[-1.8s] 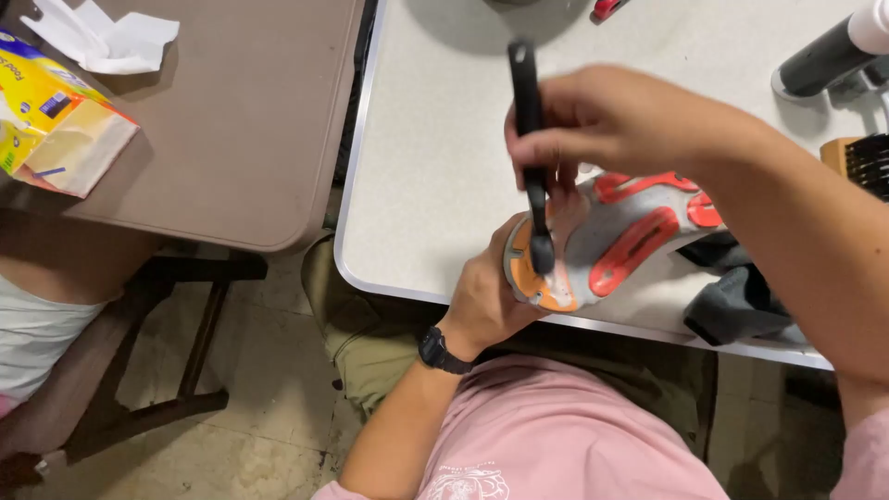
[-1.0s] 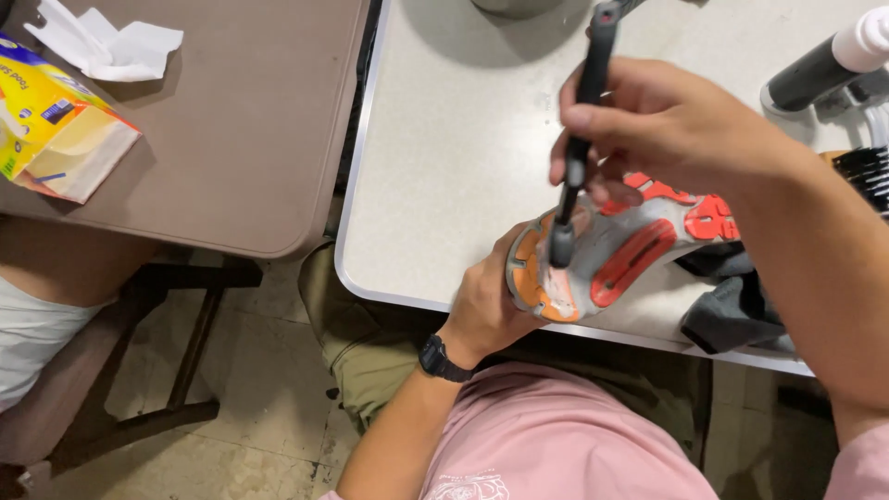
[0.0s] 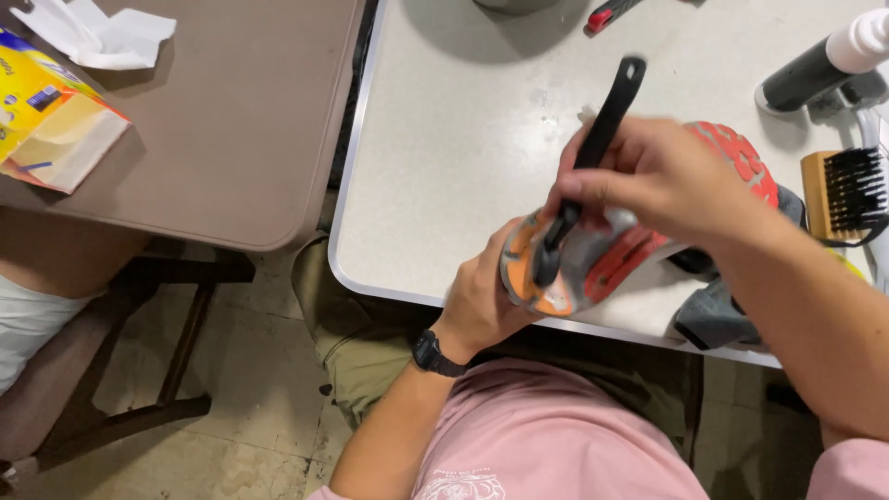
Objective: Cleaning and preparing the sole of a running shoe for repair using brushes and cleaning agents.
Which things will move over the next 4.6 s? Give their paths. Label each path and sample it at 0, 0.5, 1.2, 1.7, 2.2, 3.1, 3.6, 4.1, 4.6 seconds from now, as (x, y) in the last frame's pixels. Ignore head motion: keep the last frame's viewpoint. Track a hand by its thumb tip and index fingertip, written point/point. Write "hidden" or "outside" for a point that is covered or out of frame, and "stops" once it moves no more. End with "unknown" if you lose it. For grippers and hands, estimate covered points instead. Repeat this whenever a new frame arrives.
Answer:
gray running shoe with red and orange sole: (628, 243) (628, 230) (629, 237) (627, 225) (631, 223) (634, 242) (624, 233) (673, 167) (679, 165)
black long-handled detail brush: (586, 167) (562, 164) (536, 199) (540, 162) (557, 147) (544, 181) (669, 123) (579, 227) (577, 226)
right hand: (560, 186)/(567, 188) (540, 180)/(547, 192) (516, 219)/(533, 225) (519, 183)/(531, 189) (534, 154)/(546, 167) (520, 195)/(531, 199) (642, 137)/(637, 132) (560, 240)/(562, 246) (565, 240)/(562, 243)

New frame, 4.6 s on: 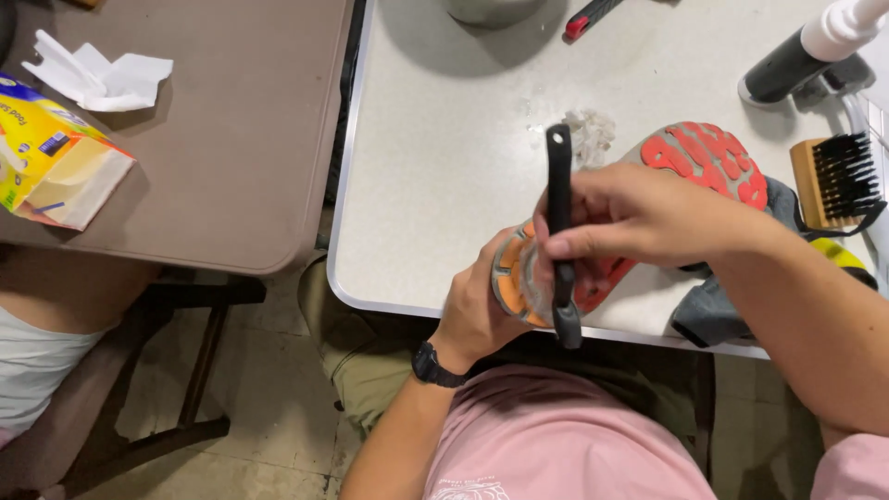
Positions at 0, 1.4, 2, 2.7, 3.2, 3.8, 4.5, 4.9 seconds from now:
gray running shoe with red and orange sole: (660, 167) (601, 204) (600, 201) (600, 203) (599, 199) (599, 199) (606, 195) (599, 200)
black long-handled detail brush: (561, 233) (706, 327) (637, 355) (655, 408) (672, 380) (672, 421) (695, 413) (664, 390)
left hand: (556, 310)/(518, 230) (570, 285)/(539, 247) (563, 277)/(519, 244) (586, 311)/(523, 243) (554, 276)/(542, 238) (574, 306)/(514, 242) (581, 305)/(517, 238) (552, 281)/(532, 242)
right hand: (549, 248)/(548, 251) (631, 288)/(643, 276) (587, 312)/(587, 299) (605, 377)/(587, 337) (615, 340)/(616, 337) (614, 388)/(610, 345) (628, 365)/(621, 355) (602, 345)/(598, 340)

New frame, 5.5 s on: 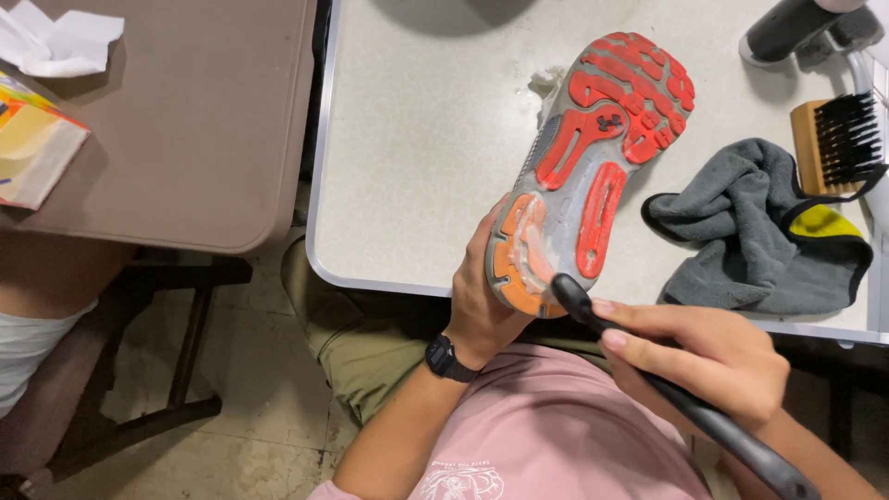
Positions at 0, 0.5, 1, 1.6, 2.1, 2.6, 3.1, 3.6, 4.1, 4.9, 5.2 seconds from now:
black long-handled detail brush: (675, 392) (643, 365) (621, 309) (756, 254) (789, 243) (862, 197) (836, 284) (840, 374) (869, 328) outside (830, 339)
left hand: (570, 289)/(500, 215) (545, 264)/(498, 217) (553, 269)/(496, 212) (555, 265)/(506, 213) (545, 276)/(486, 195) (548, 277)/(489, 198) (549, 278)/(493, 202) stops
right hand: (608, 343)/(603, 339) (588, 317)/(583, 312) (564, 276)/(555, 262) (704, 239)/(721, 224) (763, 228)/(760, 220) outside/(884, 174) (877, 289)/(854, 277) (882, 404)/(862, 399) outside outside (875, 363)/(854, 358)

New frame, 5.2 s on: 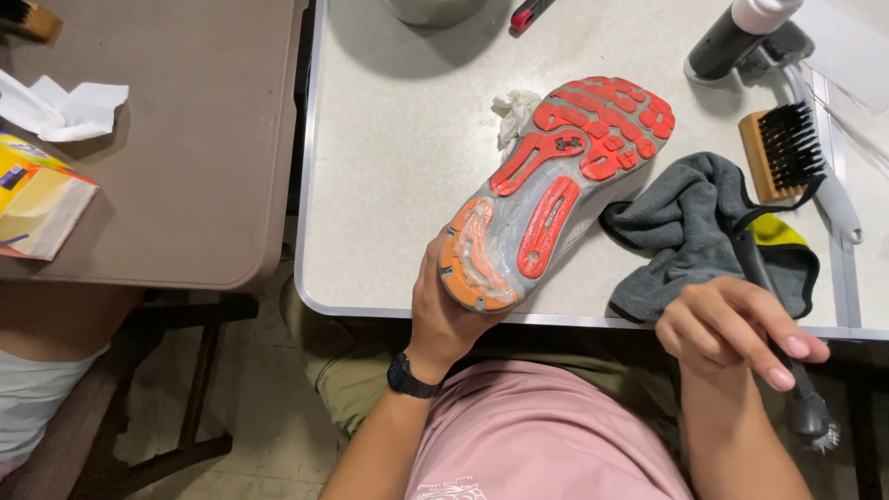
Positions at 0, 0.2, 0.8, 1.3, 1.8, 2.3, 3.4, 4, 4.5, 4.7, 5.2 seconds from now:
black long-handled detail brush: (778, 337) (791, 331) (813, 267) (740, 206) (625, 273) (629, 241) (596, 253) (608, 210) (581, 262) (583, 270) (584, 250)
left hand: (518, 299)/(462, 229) (519, 301)/(463, 228) (521, 296)/(466, 224) (524, 301)/(468, 229) (527, 295)/(468, 210) stops
right hand: (820, 358)/(800, 354) (833, 356)/(811, 349) (861, 286)/(839, 276) (741, 216)/(713, 205) (556, 274)/(547, 253) (570, 236)/(558, 221) (528, 245)/(519, 238) (545, 220)/(528, 207) (532, 253)/(509, 252) (539, 267)/(511, 261) (536, 251)/(521, 247)

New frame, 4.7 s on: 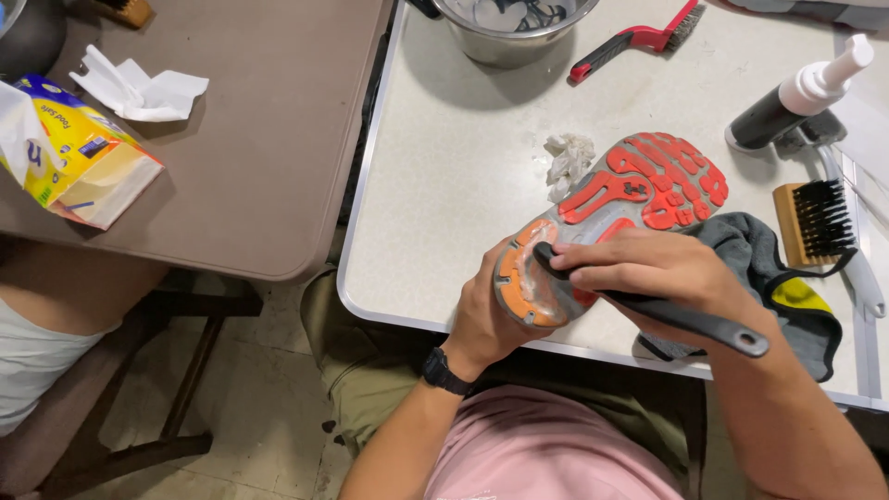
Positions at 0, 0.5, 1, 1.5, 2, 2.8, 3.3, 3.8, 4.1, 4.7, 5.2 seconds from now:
gray running shoe with red and orange sole: (606, 222) (610, 217) (601, 225) (592, 220) (595, 226) (574, 200) (586, 175) (593, 158) (632, 90) outside (645, 11)
black long-handled detail brush: (645, 301) (644, 284) (761, 253) (818, 264) (698, 310) (782, 316) (762, 314) (754, 315) (745, 313) (734, 309) (733, 307)
left hand: (564, 317)/(518, 237) (563, 318)/(517, 240) (564, 314)/(512, 235) (552, 305)/(497, 230) (553, 308)/(509, 236) (466, 217)/(474, 185) (444, 198)/(469, 176) (446, 181)/(478, 162) (455, 113)/(486, 74) outside outside/(501, 10)
right hand: (602, 294)/(571, 286) (599, 279)/(580, 274) (659, 247)/(662, 235) (723, 247)/(730, 221) (623, 303)/(598, 308) (749, 331)/(746, 317) (731, 324)/(727, 316) (721, 330)/(715, 316) (711, 324)/(706, 312) (695, 320)/(691, 310) (691, 317)/(686, 309)

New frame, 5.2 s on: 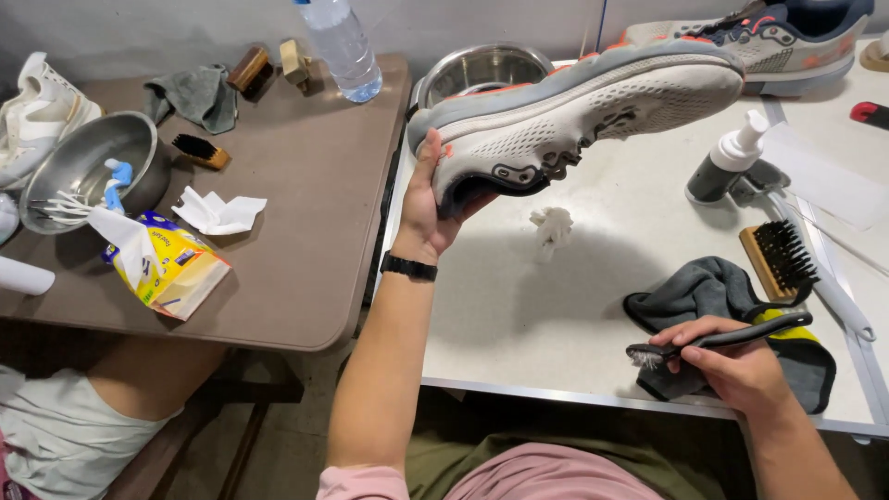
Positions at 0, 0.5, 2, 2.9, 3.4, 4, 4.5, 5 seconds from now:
gray running shoe with red and orange sole: (567, 118) (568, 135) (477, 261) (545, 286) stops
black long-handled detail brush: (720, 339) (720, 338) (715, 339) (733, 353) (572, 320) (556, 329) (549, 332) (561, 358)
left hand: (433, 131)/(469, 129) (441, 141)/(479, 146) (448, 333)/(398, 292) (520, 361)/(481, 295) (526, 368)/(483, 299) (534, 364)/(487, 291) stops
right hand: (685, 353)/(678, 345) (686, 353)/(677, 343) (680, 354)/(673, 341) (684, 371)/(676, 337) (535, 325)/(513, 305) (515, 324)/(501, 318) (516, 334)/(501, 330) (517, 364)/(503, 365)

